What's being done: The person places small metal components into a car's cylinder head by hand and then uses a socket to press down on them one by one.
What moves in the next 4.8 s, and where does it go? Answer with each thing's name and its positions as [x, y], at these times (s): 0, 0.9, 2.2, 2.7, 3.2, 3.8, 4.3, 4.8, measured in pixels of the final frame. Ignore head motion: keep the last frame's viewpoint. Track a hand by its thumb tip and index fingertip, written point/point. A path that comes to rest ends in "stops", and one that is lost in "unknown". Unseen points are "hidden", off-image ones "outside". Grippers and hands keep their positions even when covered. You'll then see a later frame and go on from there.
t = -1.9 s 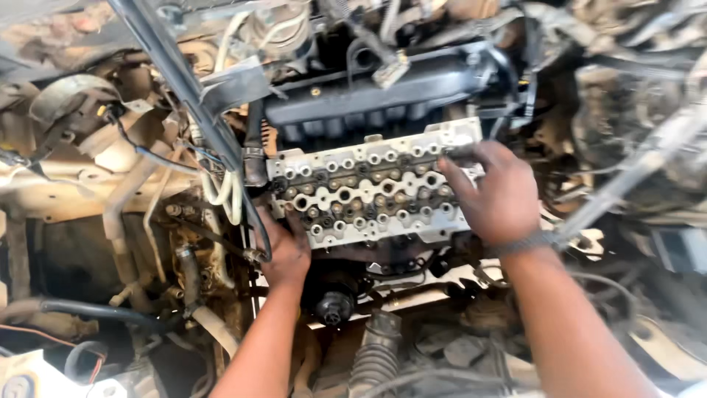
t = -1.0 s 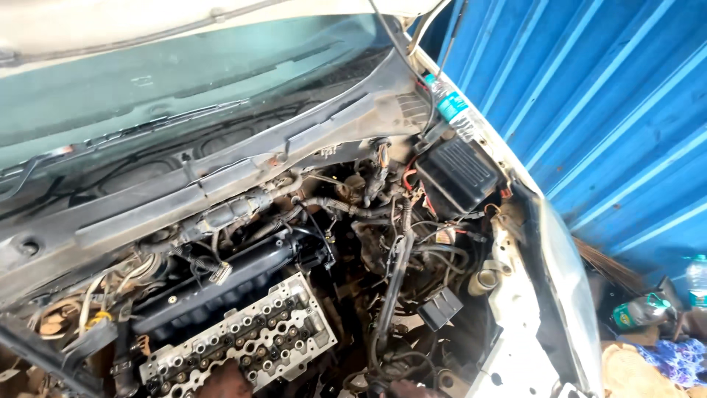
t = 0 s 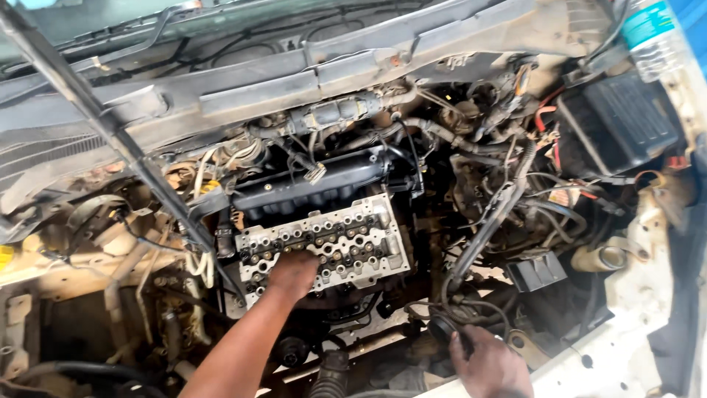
left hand: [311, 271]/[310, 273] [311, 272]/[307, 277] [334, 233]/[336, 225] [340, 241]/[333, 240] [336, 230]/[338, 225] [335, 232]/[336, 237] [332, 237]/[336, 235] [344, 229]/[346, 229]

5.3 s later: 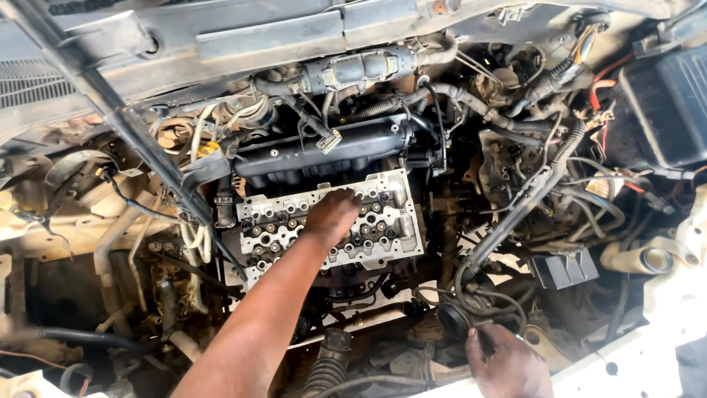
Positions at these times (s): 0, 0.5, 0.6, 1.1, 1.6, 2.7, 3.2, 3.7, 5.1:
left hand: [350, 206]/[349, 200] [302, 262]/[292, 238] [288, 255]/[261, 235] [272, 232]/[237, 217] [276, 233]/[242, 217] stops
right hand: [473, 334]/[480, 329] [474, 331]/[489, 320] [464, 320]/[478, 307] [381, 207]/[387, 195] [381, 201]/[390, 197] [383, 202]/[390, 195] [382, 202]/[392, 194] stops

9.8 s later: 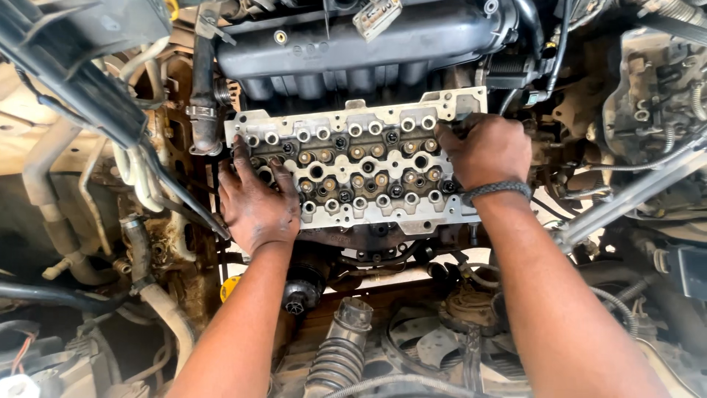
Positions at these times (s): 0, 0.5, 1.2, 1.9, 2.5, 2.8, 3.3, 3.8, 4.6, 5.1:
right hand: [435, 134]/[464, 138] [438, 130]/[466, 136] [438, 136]/[461, 138] [438, 136]/[464, 137] [436, 136]/[464, 136] [435, 135]/[461, 135] [451, 202]/[456, 187] [444, 200]/[466, 183] [441, 195]/[464, 190] [441, 190]/[464, 191]

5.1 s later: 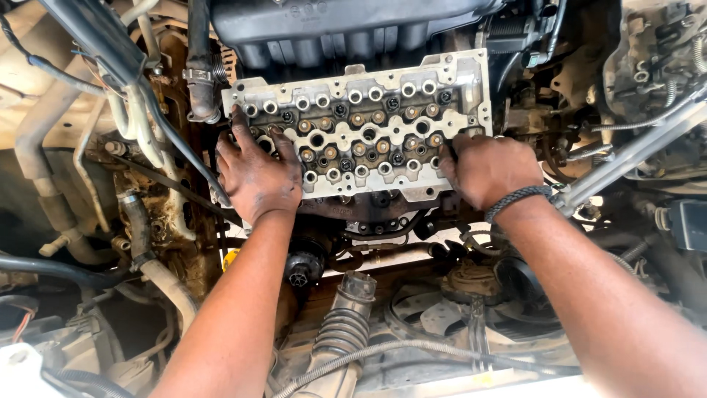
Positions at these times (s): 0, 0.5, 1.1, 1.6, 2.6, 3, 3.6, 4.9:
left hand: [279, 134]/[232, 106] [279, 135]/[232, 105] [280, 133]/[234, 104] [279, 134]/[233, 105] [279, 133]/[232, 106] [277, 132]/[232, 105] [277, 133]/[234, 106] [397, 167]/[395, 151]
right hand: [442, 153]/[464, 155] [441, 157]/[462, 150] [440, 154]/[463, 154] [441, 153]/[463, 154] [446, 150]/[461, 151] [443, 151]/[461, 153] [446, 158]/[462, 151] [442, 128]/[442, 113]

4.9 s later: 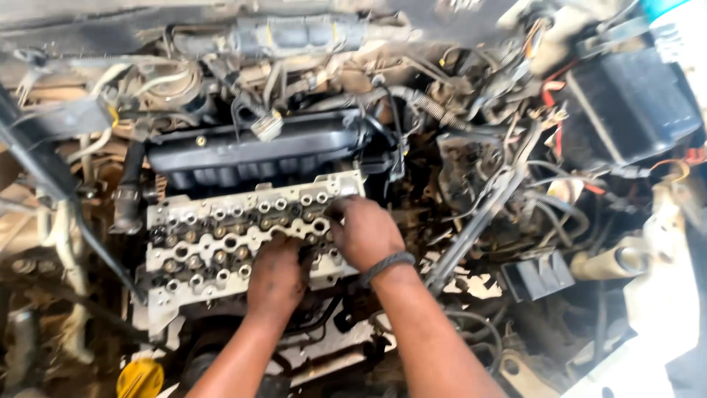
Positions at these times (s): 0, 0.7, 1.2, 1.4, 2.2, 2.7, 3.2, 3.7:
left hand: [307, 257]/[304, 245] [304, 270]/[311, 261] [301, 283]/[306, 263] [297, 278]/[308, 254] [288, 276]/[308, 248] [299, 266]/[307, 242] [301, 265]/[303, 246] [318, 285]/[319, 263]
right hand: [332, 226]/[332, 216] [313, 229]/[310, 219] [315, 225]/[311, 214] [324, 223]/[330, 208] [327, 221]/[327, 213] [391, 207]/[390, 196] outside outside

